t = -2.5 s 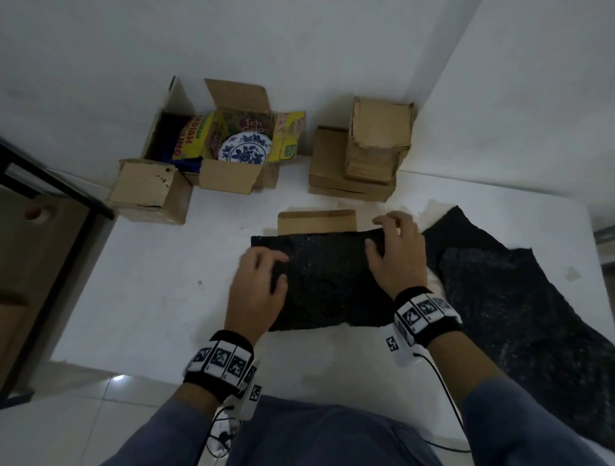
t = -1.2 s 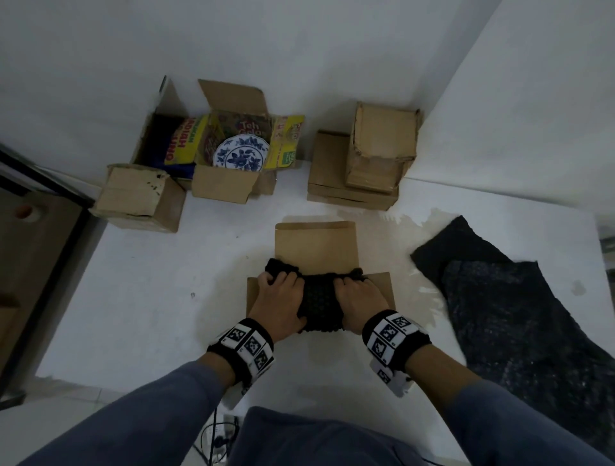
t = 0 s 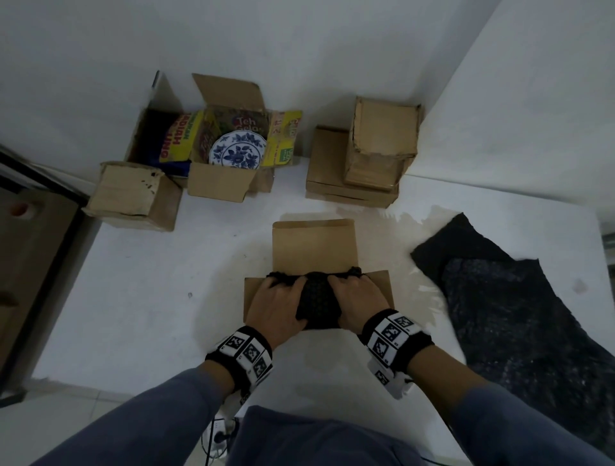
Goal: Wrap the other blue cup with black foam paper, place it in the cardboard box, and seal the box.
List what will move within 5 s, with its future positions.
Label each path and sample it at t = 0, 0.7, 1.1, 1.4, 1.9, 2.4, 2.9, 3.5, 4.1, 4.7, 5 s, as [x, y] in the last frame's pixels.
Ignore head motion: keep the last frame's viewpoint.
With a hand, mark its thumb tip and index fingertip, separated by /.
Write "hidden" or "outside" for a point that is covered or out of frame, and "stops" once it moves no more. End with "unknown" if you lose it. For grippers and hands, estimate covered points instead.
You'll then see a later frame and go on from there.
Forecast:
left hand: [302, 326]/[303, 288] [307, 317]/[308, 284] [306, 319]/[313, 277] [312, 313]/[314, 268] [300, 325]/[298, 296] [293, 328]/[296, 305] [292, 327]/[290, 307] [286, 331]/[298, 299] [281, 327]/[297, 286] [282, 305]/[301, 268] [279, 312]/[297, 272]
right hand: [340, 310]/[331, 280] [340, 305]/[338, 293] [321, 318]/[330, 289] [324, 311]/[332, 286] [326, 316]/[331, 281] [325, 314]/[333, 296] [340, 309]/[335, 277] [348, 308]/[344, 290] [350, 301]/[345, 295] [352, 296]/[347, 300] [355, 298]/[349, 301]

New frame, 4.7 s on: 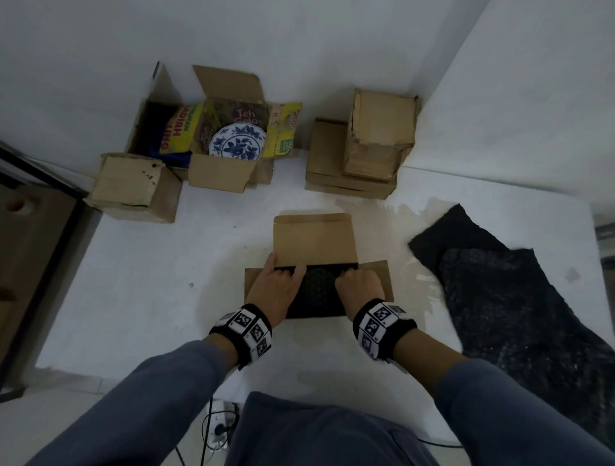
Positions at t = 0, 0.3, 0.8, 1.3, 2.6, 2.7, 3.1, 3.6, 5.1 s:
flat rectangular cardboard box: [315, 255] [315, 255] [318, 259] [317, 260] [317, 256] [317, 255] [317, 254] [317, 262] [317, 271]
left hand: [283, 294]/[301, 258] [280, 300]/[298, 262] [314, 307]/[305, 271] [324, 296]/[299, 262] [320, 274]/[311, 283] [315, 273]/[313, 284] [319, 278]/[309, 268] [296, 285]/[293, 273] [299, 314]/[285, 275]
right hand: [351, 284]/[347, 289] [354, 286]/[348, 290] [328, 332]/[348, 284] [325, 290]/[342, 281] [321, 290]/[329, 292] [319, 287]/[328, 291] [317, 289]/[317, 279] [315, 290]/[339, 269] [354, 299]/[358, 279]

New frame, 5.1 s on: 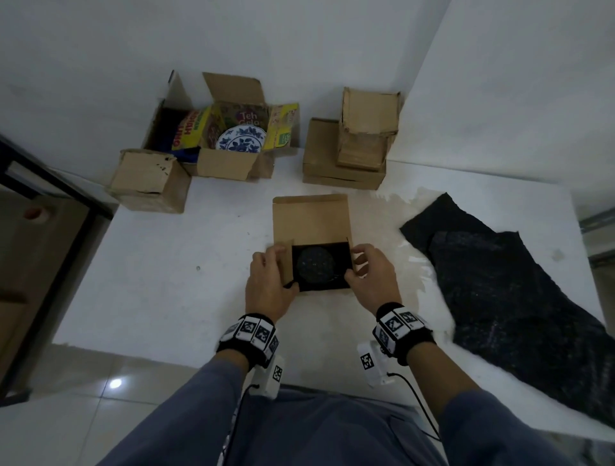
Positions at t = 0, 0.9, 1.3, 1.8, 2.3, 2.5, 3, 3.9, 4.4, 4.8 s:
black foam paper sheet: [318, 265] [315, 265] [316, 265] [316, 282] hidden hidden hidden hidden hidden hidden
flat rectangular cardboard box: [313, 245] [313, 245] [316, 250] [318, 263] [317, 266] [316, 266] [326, 266] [324, 208] [326, 201] [345, 193]
left hand: [298, 288]/[284, 251] [282, 264]/[273, 238] [283, 265]/[280, 240] [291, 284]/[283, 249] [291, 294]/[286, 261] [291, 298]/[286, 264] [330, 297]/[313, 244] [325, 225]/[321, 190] [314, 220]/[319, 195] [324, 211]/[337, 196]
right hand: [348, 271]/[351, 253] [347, 262]/[348, 251] [350, 257]/[348, 232] [342, 273]/[349, 241] [342, 290]/[345, 250] [340, 288]/[345, 256] [336, 285]/[343, 244] [327, 226]/[328, 190] [342, 226]/[340, 197] [366, 222]/[364, 199]

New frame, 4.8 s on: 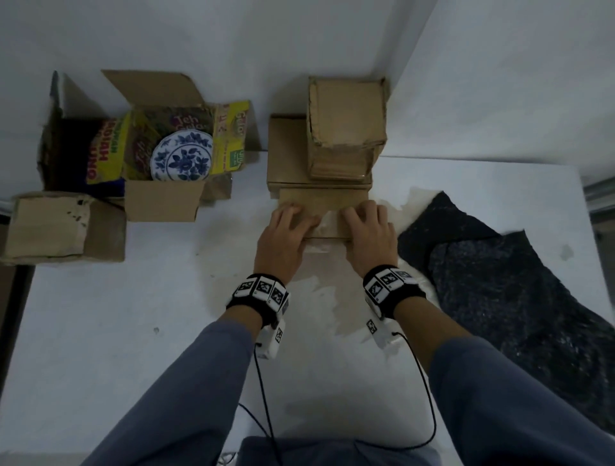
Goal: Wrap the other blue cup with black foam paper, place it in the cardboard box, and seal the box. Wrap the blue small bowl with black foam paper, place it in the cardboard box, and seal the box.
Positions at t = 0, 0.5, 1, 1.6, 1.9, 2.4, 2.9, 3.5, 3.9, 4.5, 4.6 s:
small square cardboard box with green tape: [65, 229] [65, 229] [65, 229] hidden hidden hidden hidden hidden [344, 293] [395, 315] [397, 316]
blue cup: hidden hidden hidden hidden hidden hidden hidden hidden [352, 302] [417, 315] [407, 315]
black foam paper sheet: [491, 293] [491, 293] [491, 293] [491, 293] [491, 293] [491, 293] [491, 293] [491, 293] [491, 293] [505, 316] [511, 318]
left hand: [302, 241]/[315, 221] [296, 252]/[317, 219] [275, 300]/[286, 292] unknown
right hand: [354, 249]/[349, 220] [359, 251]/[349, 220] [373, 322]/[369, 320] unknown

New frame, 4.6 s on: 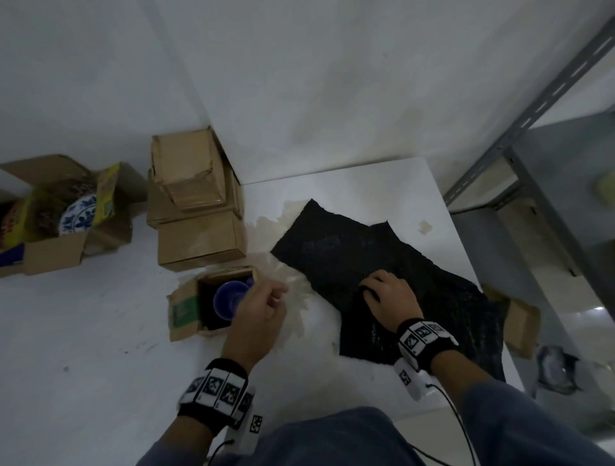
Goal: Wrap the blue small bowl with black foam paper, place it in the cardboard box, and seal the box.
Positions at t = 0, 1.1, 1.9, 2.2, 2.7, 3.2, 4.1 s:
small square cardboard box with green tape: [220, 302] hidden [161, 311] [168, 312] [214, 282] [192, 288] [206, 284]
black foam paper sheet: [382, 293] [232, 300] [242, 292] [243, 293] [241, 302] [245, 311] [248, 313]
left hand: [284, 302]/[286, 289] [192, 314]/[178, 287] [212, 333]/[214, 301] [220, 304]/[223, 290] [210, 318]/[222, 301] [209, 323]/[218, 301] [215, 328]/[213, 308]
right hand: [365, 292]/[361, 287] [249, 311]/[245, 290] [247, 300]/[248, 283] [239, 293]/[245, 291] [237, 306]/[243, 297] [255, 307]/[253, 291] [251, 294]/[249, 279]

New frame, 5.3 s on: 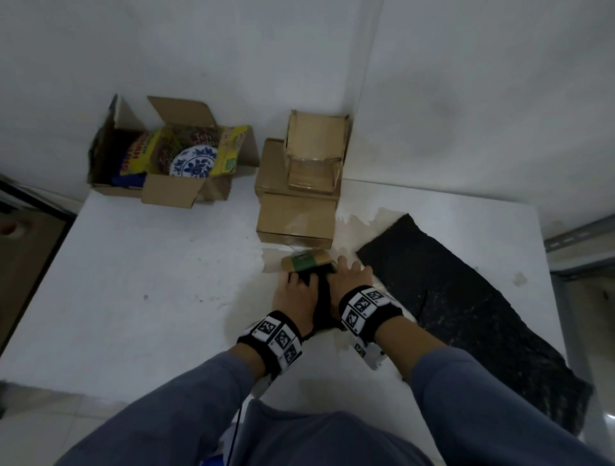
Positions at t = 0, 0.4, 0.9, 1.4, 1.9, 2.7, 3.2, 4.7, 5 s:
small square cardboard box with green tape: [307, 264] [308, 266] [308, 264] [309, 266] [309, 268] [311, 270] [337, 277] [327, 340] [329, 342]
black foam paper sheet: [322, 298] [326, 294] [328, 296] [335, 300] [334, 303] [325, 301] [329, 307] [324, 295] [327, 295]
left hand: [309, 310]/[309, 274] [329, 310]/[318, 271] [321, 308]/[321, 276] [333, 310]/[324, 282] [327, 311]/[323, 277] [318, 318]/[322, 279] [325, 309]/[329, 292] [323, 318]/[323, 283] [325, 316]/[327, 285]
right hand: [331, 301]/[332, 275] [328, 308]/[331, 268] [326, 303]/[335, 293] [343, 319]/[334, 276] [345, 327]/[333, 269] [345, 321]/[332, 283] [355, 332]/[344, 323] [336, 345]/[346, 312] [339, 337]/[344, 310]

